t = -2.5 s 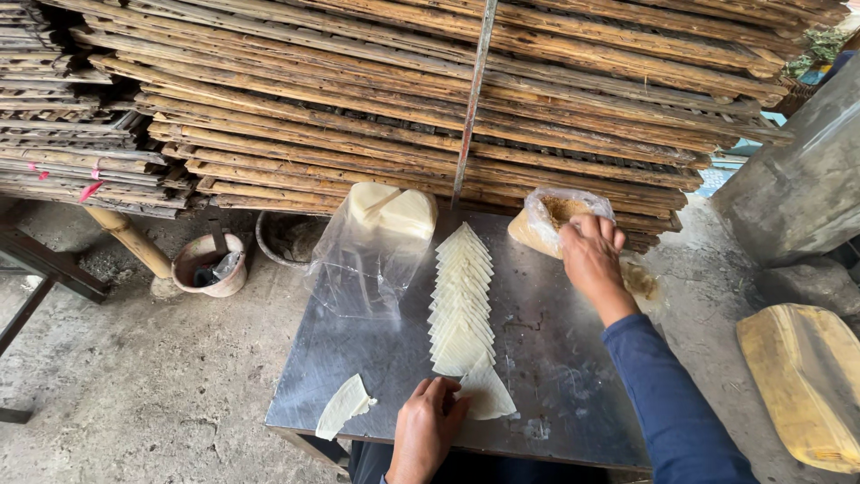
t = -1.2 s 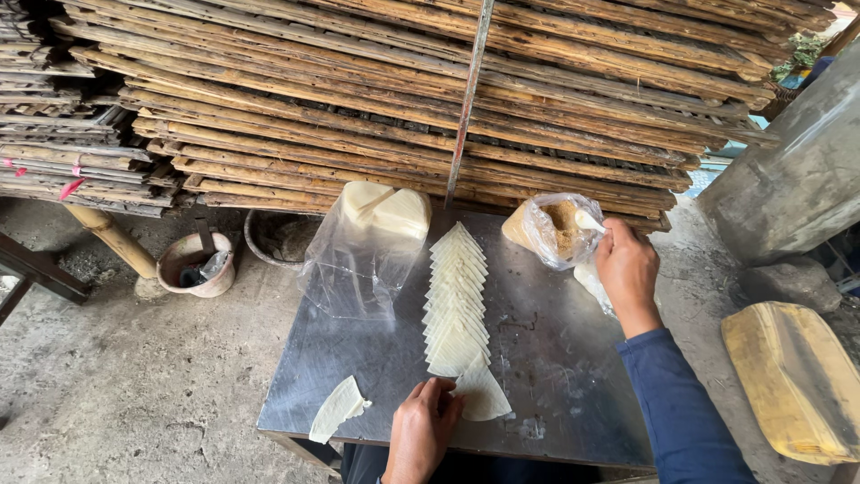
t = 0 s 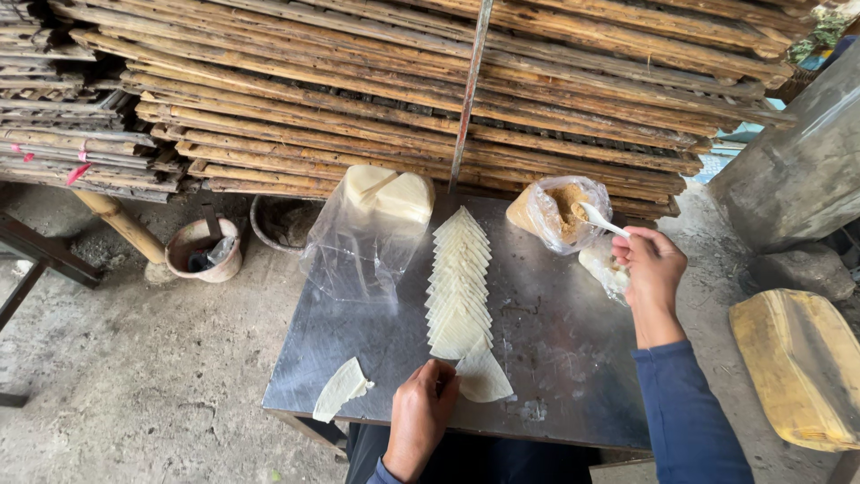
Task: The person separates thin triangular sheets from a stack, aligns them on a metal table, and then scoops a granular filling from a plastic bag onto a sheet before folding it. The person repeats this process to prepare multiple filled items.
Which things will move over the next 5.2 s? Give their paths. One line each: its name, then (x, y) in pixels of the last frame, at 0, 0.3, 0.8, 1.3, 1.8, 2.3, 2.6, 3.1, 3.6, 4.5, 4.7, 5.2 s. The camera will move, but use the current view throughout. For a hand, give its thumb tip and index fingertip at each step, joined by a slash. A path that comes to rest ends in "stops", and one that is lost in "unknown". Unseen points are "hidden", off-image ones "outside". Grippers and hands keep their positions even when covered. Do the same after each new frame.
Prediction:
small white spoon: (601, 221) (560, 293) (507, 369) (504, 369) (539, 338) (581, 207) (570, 216) stops
left hand: (456, 379)/(448, 375) (456, 379)/(449, 371) (456, 381)/(451, 371) (457, 380)/(452, 371) (459, 378)/(453, 370) (460, 377)/(455, 368) (468, 376)/(464, 357) (469, 381)/(476, 355) (476, 386)/(481, 376) stops
right hand: (631, 233)/(627, 230) (597, 309)/(592, 301) (548, 378)/(541, 370) (549, 379)/(540, 372) (581, 344)/(573, 337) (600, 221)/(598, 211) (583, 268)/(582, 246) (516, 397)/(518, 380) (513, 396)/(517, 382) (514, 381)/(507, 371) (500, 382)/(499, 370) (497, 391)/(491, 375)

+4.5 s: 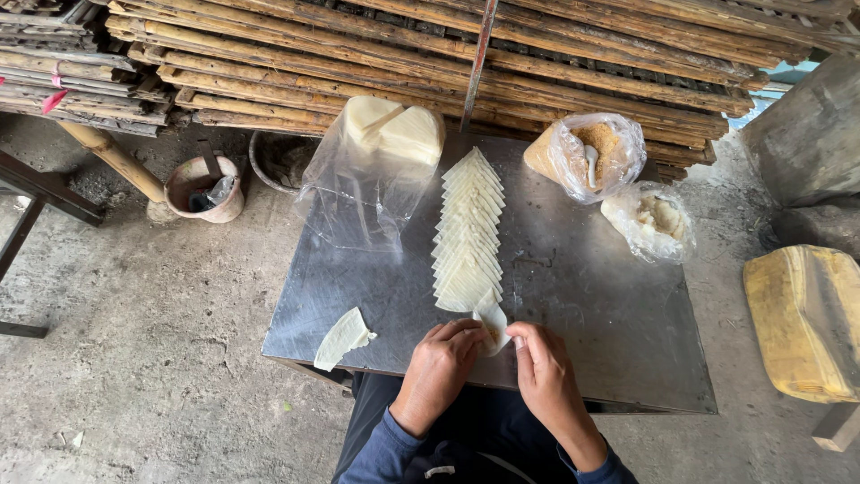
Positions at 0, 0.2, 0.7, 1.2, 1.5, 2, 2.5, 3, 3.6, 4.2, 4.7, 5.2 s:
right hand: (518, 339)/(512, 329) (504, 340)/(504, 327) (500, 349)/(495, 332) (498, 349)/(494, 331) (502, 347)/(497, 331) (510, 354)/(504, 340) (507, 351)/(508, 337) (498, 367)/(500, 351) (492, 359)/(496, 348) (495, 355)/(496, 342) (498, 345)/(496, 331) (497, 341)/(497, 325)

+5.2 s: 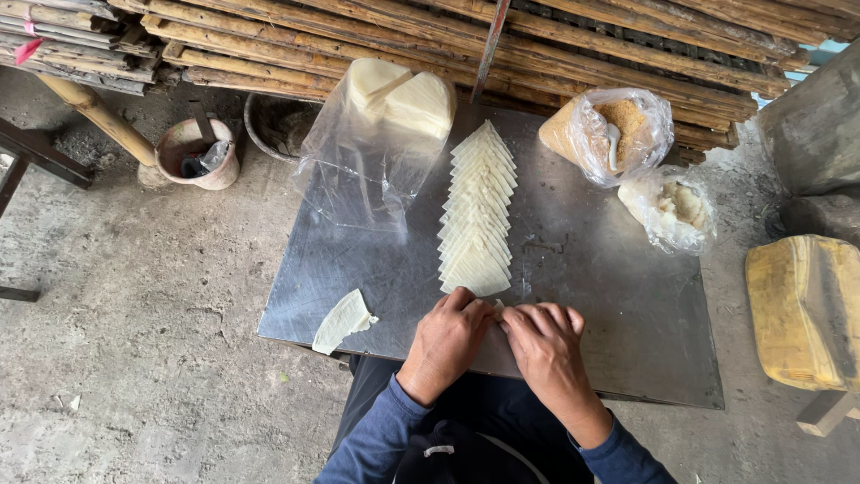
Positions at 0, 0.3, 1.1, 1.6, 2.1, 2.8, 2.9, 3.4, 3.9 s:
thin triangular pastry sheet: (497, 311) (498, 321) (494, 295) (499, 301) (477, 382) hidden hidden hidden hidden
thin triangular pastry sheet: (476, 273) (476, 273) (476, 273) (476, 273) (474, 272) (480, 269) (478, 257) (505, 242) (506, 283)
left hand: (486, 319)/(487, 309) (489, 329)/(485, 321) (468, 307)/(470, 285) (444, 291)/(441, 273) (445, 290)/(436, 280) (454, 277)/(443, 274) (455, 275)/(444, 269) (458, 274)/(454, 269) (471, 293)/(468, 286)
right hand: (503, 326)/(504, 309) (503, 338)/(503, 321) (510, 309)/(508, 285) (509, 309)/(512, 299) (485, 386)/(486, 382) (476, 327)/(480, 304) (469, 307)/(472, 273) (530, 232)/(529, 229) (531, 288)/(533, 281)

